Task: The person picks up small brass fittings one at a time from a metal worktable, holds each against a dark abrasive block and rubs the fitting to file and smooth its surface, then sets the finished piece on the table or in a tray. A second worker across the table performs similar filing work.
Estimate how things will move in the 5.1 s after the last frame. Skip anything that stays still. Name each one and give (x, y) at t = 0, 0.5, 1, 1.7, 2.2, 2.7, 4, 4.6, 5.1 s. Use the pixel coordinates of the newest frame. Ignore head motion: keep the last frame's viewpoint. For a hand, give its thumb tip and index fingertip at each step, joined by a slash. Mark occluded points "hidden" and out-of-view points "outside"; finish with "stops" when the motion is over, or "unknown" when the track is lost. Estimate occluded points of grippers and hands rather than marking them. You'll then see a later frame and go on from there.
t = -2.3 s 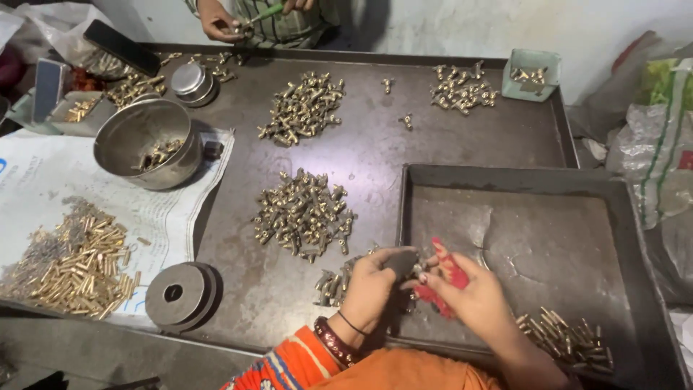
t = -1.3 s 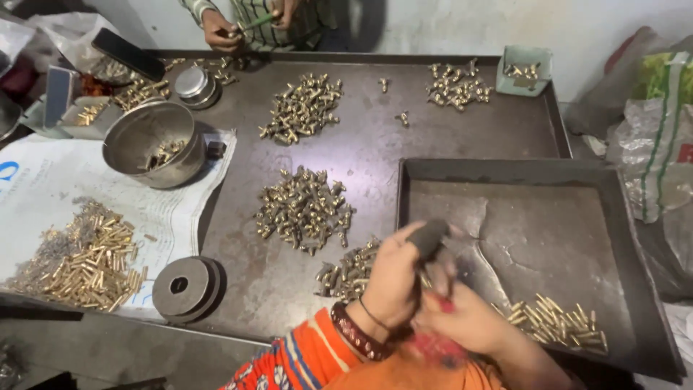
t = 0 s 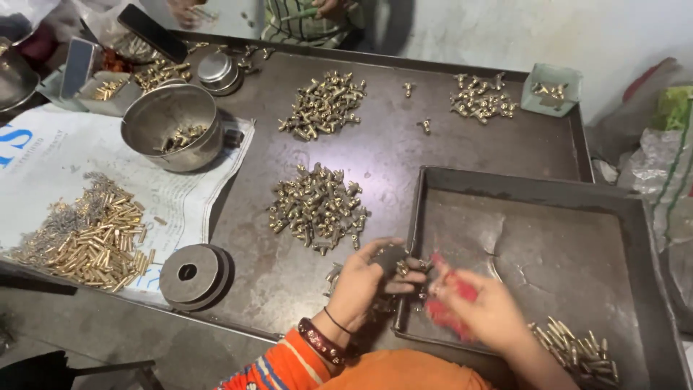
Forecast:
red cloth-wrapped hand tool: (453, 292) (426, 335) (476, 389) (426, 262) (443, 265) (482, 290) (458, 334) (443, 369) (483, 303)
small brass fitting: (404, 268) (431, 305) (457, 326) hidden hidden hidden hidden hidden hidden
small brass fitting: hidden hidden hidden hidden (418, 262) (423, 271) (451, 304) (453, 324) (422, 274)
left hand: (395, 262)/(408, 243) (428, 246)/(445, 260) (485, 276)/(513, 280) (385, 294)/(389, 284) (401, 257)/(417, 251) (404, 271)/(418, 258) (457, 352)/(487, 331) (473, 284)/(488, 284) (412, 267)/(427, 255)
right hand: (443, 285)/(437, 278) (421, 322)/(423, 311) (446, 362)/(430, 359) (425, 270)/(423, 257) (429, 274)/(432, 248) (467, 290)/(465, 282) (450, 335)/(452, 321) (423, 369)/(418, 371) (470, 305)/(457, 291)

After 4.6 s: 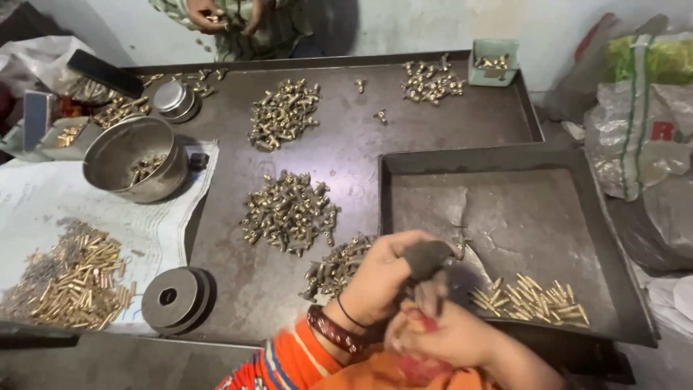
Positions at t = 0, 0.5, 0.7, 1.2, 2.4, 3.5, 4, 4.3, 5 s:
red cloth-wrapped hand tool: (419, 338) (453, 272) (470, 237) (437, 251) (439, 331) (421, 243) (426, 297) (413, 321) (432, 289)
small brass fitting: (416, 292) (383, 252) hidden hidden hidden hidden hidden hidden hidden
small brass fitting: hidden hidden hidden (409, 251) (398, 281) (386, 242) (401, 261) (387, 266) (421, 261)
left hand: (427, 251)/(442, 249) (372, 247)/(385, 233) (357, 278)/(373, 264) (379, 260)/(394, 246) (413, 242)/(443, 248) (360, 261)/(363, 235) (384, 251)/(390, 239) (395, 221)/(407, 227) (401, 245)/(414, 229)
right hand: (400, 342)/(397, 346) (441, 276)/(428, 266) (465, 243)/(469, 232) (425, 251)/(424, 248) (413, 337)/(410, 341) (403, 247)/(402, 242) (405, 293)/(406, 295) (395, 313)/(392, 308) (418, 274)/(415, 270)

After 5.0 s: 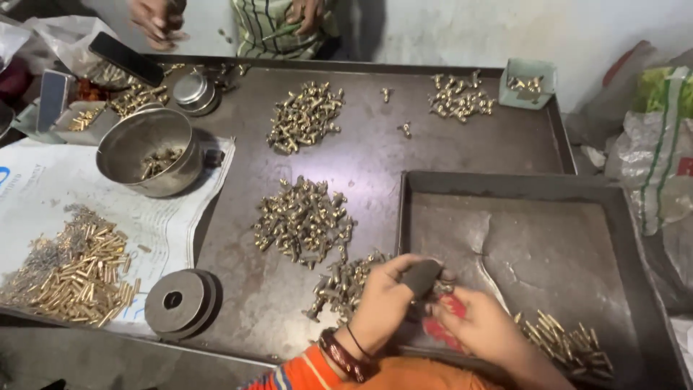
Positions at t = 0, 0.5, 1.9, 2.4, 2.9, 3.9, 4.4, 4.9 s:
red cloth-wrapped hand tool: (448, 316) (507, 335) (461, 338) (511, 308) (482, 311) (429, 355) (427, 308) (324, 286)
left hand: (424, 271)/(439, 254) (413, 305)/(421, 281) (457, 306)/(477, 287) (389, 311)/(419, 290) (417, 320)/(435, 293) (411, 333)/(420, 332) (294, 289)/(302, 274) (264, 312)/(274, 290)
right hand: (435, 299)/(432, 294) (494, 332)/(487, 323) (453, 336)/(456, 333) (520, 322)/(520, 301) (472, 310)/(466, 294) (424, 346)/(424, 323) (413, 296)/(411, 291) (319, 289)/(328, 285)

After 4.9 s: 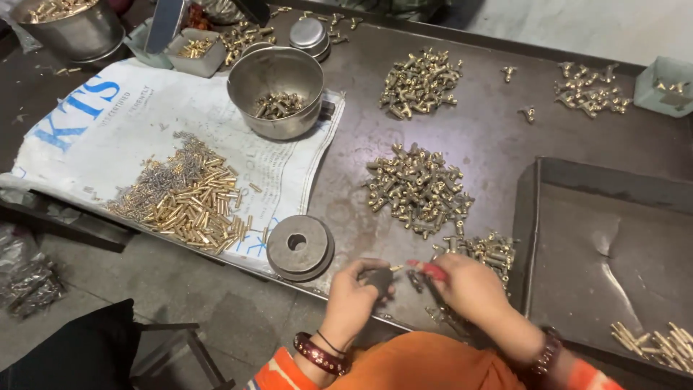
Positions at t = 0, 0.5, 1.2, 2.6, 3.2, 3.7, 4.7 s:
red cloth-wrapped hand tool: (433, 272) (511, 298) (637, 341) (547, 294) (536, 304) (573, 326) (522, 299)
left hand: (379, 287)/(388, 266) (468, 303)/(477, 278) (436, 212)/(440, 188) (497, 282)/(500, 279) (495, 282)/(520, 255) (428, 245)/(439, 232) (433, 269)/(444, 253)
right hand: (429, 273)/(437, 271) (492, 299)/(488, 296) (642, 350)/(651, 346) (526, 293)/(520, 286) (532, 299)/(529, 283) (558, 316)/(555, 306) (502, 298)/(498, 285)

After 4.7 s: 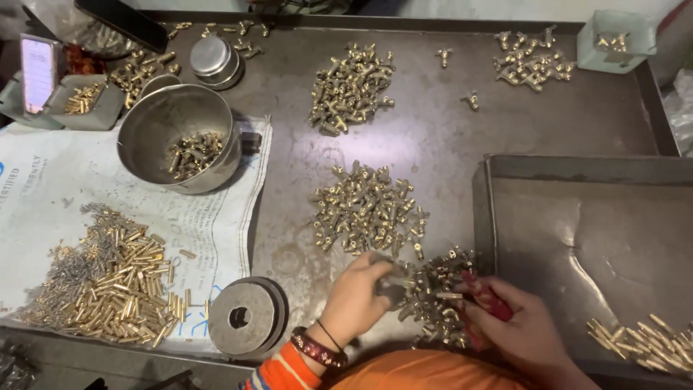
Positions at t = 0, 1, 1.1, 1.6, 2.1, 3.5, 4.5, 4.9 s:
red cloth-wrapped hand tool: (487, 305) (632, 308) (609, 325) (593, 290) (503, 323) (507, 316) (562, 300) (580, 275)
left hand: (392, 294)/(400, 274) (406, 269)/(405, 250) (434, 307)/(448, 283) (454, 325)/(474, 303) (440, 342)/(471, 318) (403, 263)/(393, 262) (345, 231)/(343, 209) (385, 251)/(386, 229)
right hand: (467, 309)/(462, 294) (642, 300)/(646, 298) (619, 337)/(612, 320) (591, 299)/(596, 292) (487, 325)/(481, 311) (491, 312)/(481, 298) (546, 298)/(554, 276) (578, 281)/(581, 271)

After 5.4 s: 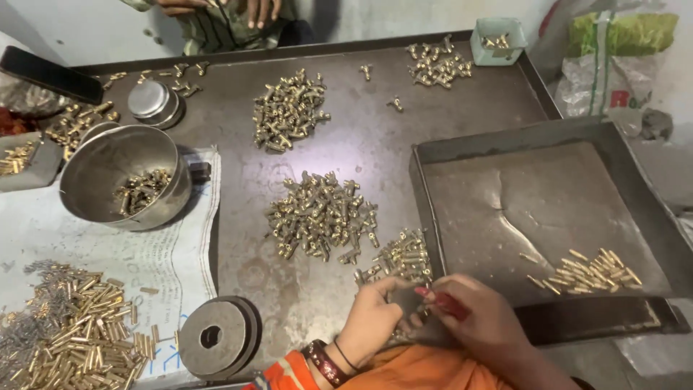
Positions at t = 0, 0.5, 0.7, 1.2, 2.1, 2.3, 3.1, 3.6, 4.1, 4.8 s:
red cloth-wrapped hand tool: (444, 304) (445, 329) (461, 314) (408, 251) (454, 276) (517, 260) (464, 275) (445, 314) (446, 291) (443, 271)
left hand: (406, 308)/(421, 294) (414, 307)/(420, 316) (420, 312)/(424, 316) (361, 282)/(367, 266) (405, 300)/(419, 268) (344, 224)/(351, 205) (426, 285)/(434, 266) (415, 300)/(420, 301) (395, 289)/(398, 259) (354, 297)/(358, 280)
right hand: (433, 307)/(433, 292) (435, 322)/(433, 297) (440, 316)/(437, 307) (419, 246)/(416, 246) (439, 272)/(432, 271) (505, 249)/(504, 243) (457, 280)/(452, 262) (439, 310)/(439, 294) (438, 290)/(426, 275) (430, 281)/(422, 271)

